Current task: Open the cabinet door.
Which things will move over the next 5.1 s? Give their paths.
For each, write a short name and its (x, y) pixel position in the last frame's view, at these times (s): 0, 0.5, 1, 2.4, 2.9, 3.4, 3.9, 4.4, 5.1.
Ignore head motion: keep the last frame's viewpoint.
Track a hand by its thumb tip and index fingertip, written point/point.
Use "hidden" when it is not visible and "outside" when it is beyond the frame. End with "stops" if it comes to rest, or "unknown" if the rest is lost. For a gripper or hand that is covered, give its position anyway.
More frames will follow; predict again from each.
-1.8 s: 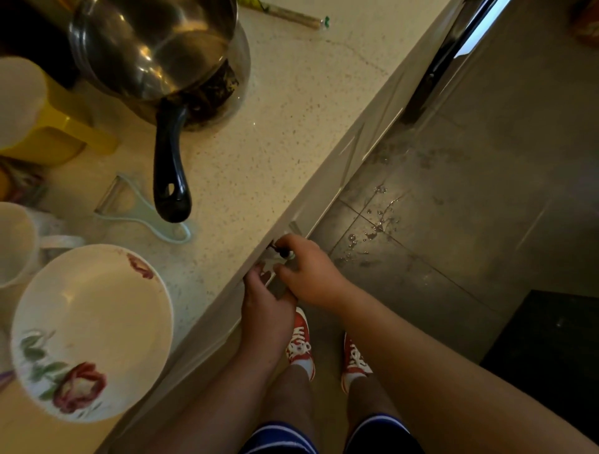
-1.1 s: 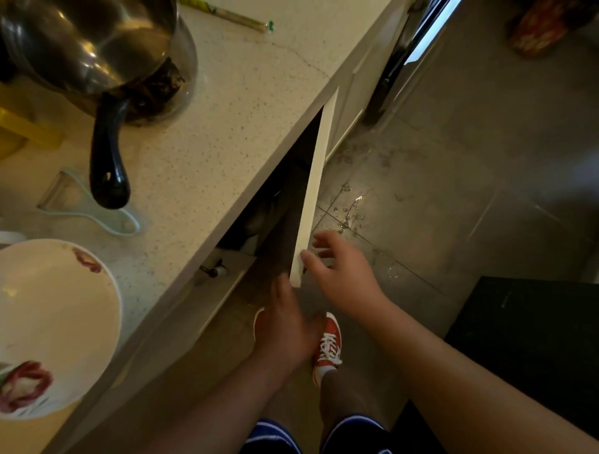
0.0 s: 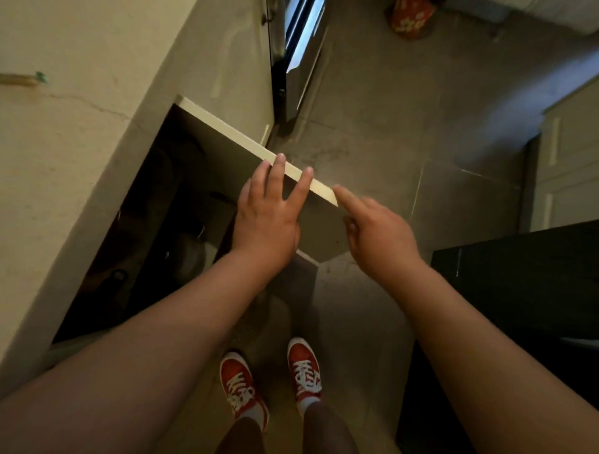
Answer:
white cabinet door (right-hinged): (267, 187) (263, 160) (325, 168) stops
left hand: (292, 222)/(304, 166) (318, 174)/(324, 110) (244, 281)/(234, 262) (86, 429)/(80, 419) outside outside outside outside outside
right hand: (347, 216)/(335, 180) (373, 138)/(356, 113) (272, 256)/(265, 229) (133, 378)/(111, 398) outside outside outside outside outside

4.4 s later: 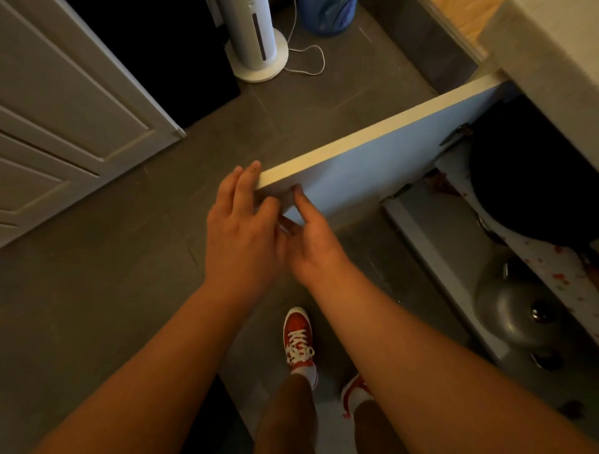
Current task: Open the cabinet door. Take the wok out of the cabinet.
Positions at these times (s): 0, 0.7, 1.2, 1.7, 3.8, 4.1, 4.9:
white cabinet door (left-hinged): (379, 164) (329, 174) (329, 174) (329, 174) (329, 174) (329, 174) hidden
black wok with wooden handle: (533, 178) (533, 178) (523, 208) (518, 210) hidden hidden hidden
left hand: (281, 222)/(272, 217) (411, 307)/(403, 304) (552, 317)/(541, 320) (584, 288)/(560, 287) unknown
right hand: (295, 192)/(271, 197) (433, 287)/(433, 284) outside (575, 336)/(579, 335) unknown

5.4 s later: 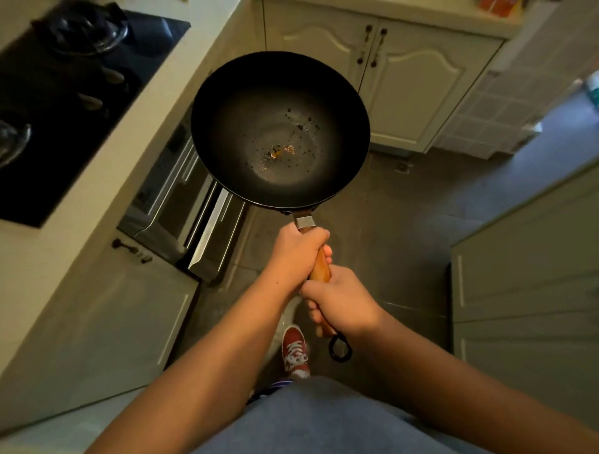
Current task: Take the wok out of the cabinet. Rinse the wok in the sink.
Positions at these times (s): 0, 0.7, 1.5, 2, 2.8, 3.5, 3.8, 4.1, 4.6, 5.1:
black wok with wooden handle: (281, 133) (343, 21) outside outside outside outside outside outside outside outside
left hand: (324, 233)/(323, 237) (363, 109)/(363, 112) (354, 10)/(356, 11) outside outside outside outside outside outside outside
right hand: (305, 296)/(305, 298) (355, 141)/(357, 136) (349, 24)/(350, 19) outside outside outside outside outside outside outside

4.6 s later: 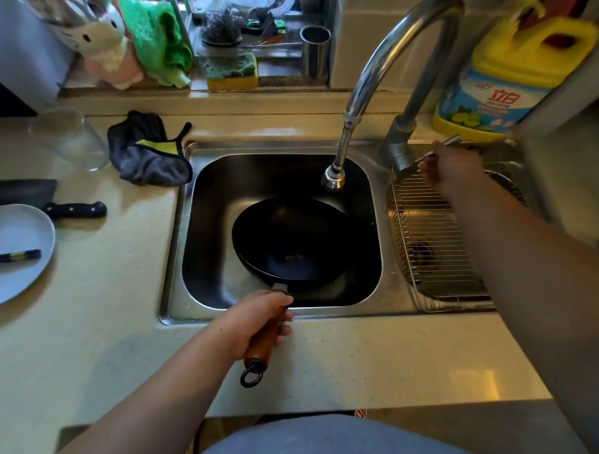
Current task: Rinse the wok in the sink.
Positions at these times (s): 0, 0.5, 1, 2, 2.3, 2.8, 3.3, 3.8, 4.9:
black wok with wooden handle: (290, 242) (292, 243) (292, 243) (292, 238) (287, 235) (305, 224) (312, 231) (295, 217) (317, 279)
left hand: (294, 300)/(291, 306) (288, 301)/(289, 303) (288, 303)/(287, 304) (265, 355)/(261, 332) (277, 385)/(268, 364) (289, 394)/(280, 371) (300, 392)/(289, 371) (303, 381)/(287, 364) (290, 401)/(289, 394)
right hand: (431, 143)/(426, 151) (440, 146)/(435, 149) (417, 166)/(415, 169) (247, 311)/(243, 320) (248, 334)/(249, 335) (262, 336)/(265, 327) (269, 335)/(271, 330) (271, 342)/(273, 343) (265, 352)/(261, 356)

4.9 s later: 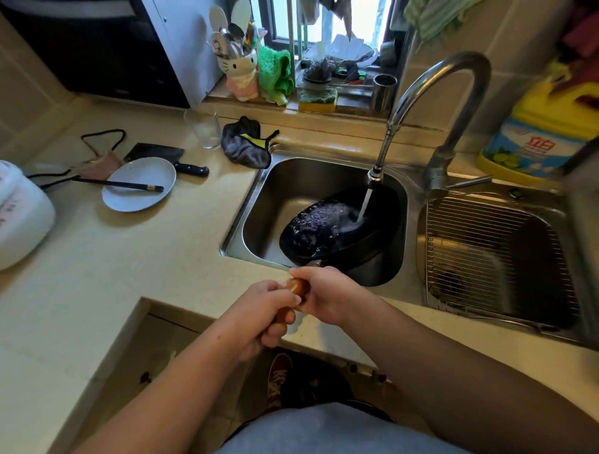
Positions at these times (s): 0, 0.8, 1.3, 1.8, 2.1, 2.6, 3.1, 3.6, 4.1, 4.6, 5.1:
black wok with wooden handle: (339, 227) (355, 208) (339, 188) (352, 168) (352, 176) (340, 188) (341, 196) (332, 223) (330, 227) (342, 195) (386, 188)
left hand: (297, 299)/(298, 298) (313, 244)/(320, 256) (302, 216)/(318, 225) (331, 163)/(336, 167) (320, 187)/(328, 199) (325, 220)/(323, 227) (319, 257)/(320, 262) (313, 315)/(311, 308) (330, 321)/(327, 311) (359, 217)/(360, 224) (379, 174)/(374, 186)
right hand: (289, 273)/(285, 277) (308, 235)/(311, 248) (308, 211)/(303, 227) (329, 173)/(315, 178) (313, 190)/(313, 200) (306, 213)/(311, 224) (303, 240)/(305, 250) (296, 277)/(301, 279) (304, 281)/(305, 286) (333, 207)/(325, 211) (355, 170)/(344, 174)

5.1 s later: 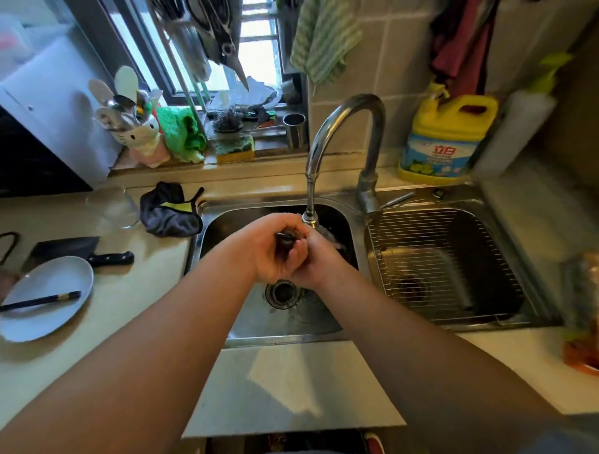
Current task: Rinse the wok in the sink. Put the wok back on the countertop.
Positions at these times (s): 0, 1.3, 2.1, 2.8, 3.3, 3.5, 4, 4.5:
black wok with wooden handle: (323, 239) (273, 271) (264, 275) (212, 264) (214, 261) (230, 269) outside hidden
left hand: (311, 230)/(309, 245) (245, 344)/(250, 343) (253, 341)/(261, 337) (215, 368)/(231, 351) (252, 418)/(254, 394) (300, 444)/(284, 431) outside outside
right hand: (288, 224)/(277, 232) (409, 193)/(406, 194) (286, 294)/(287, 313) (206, 318)/(214, 328) (218, 357)/(223, 357) (234, 389)/(246, 385) outside unknown

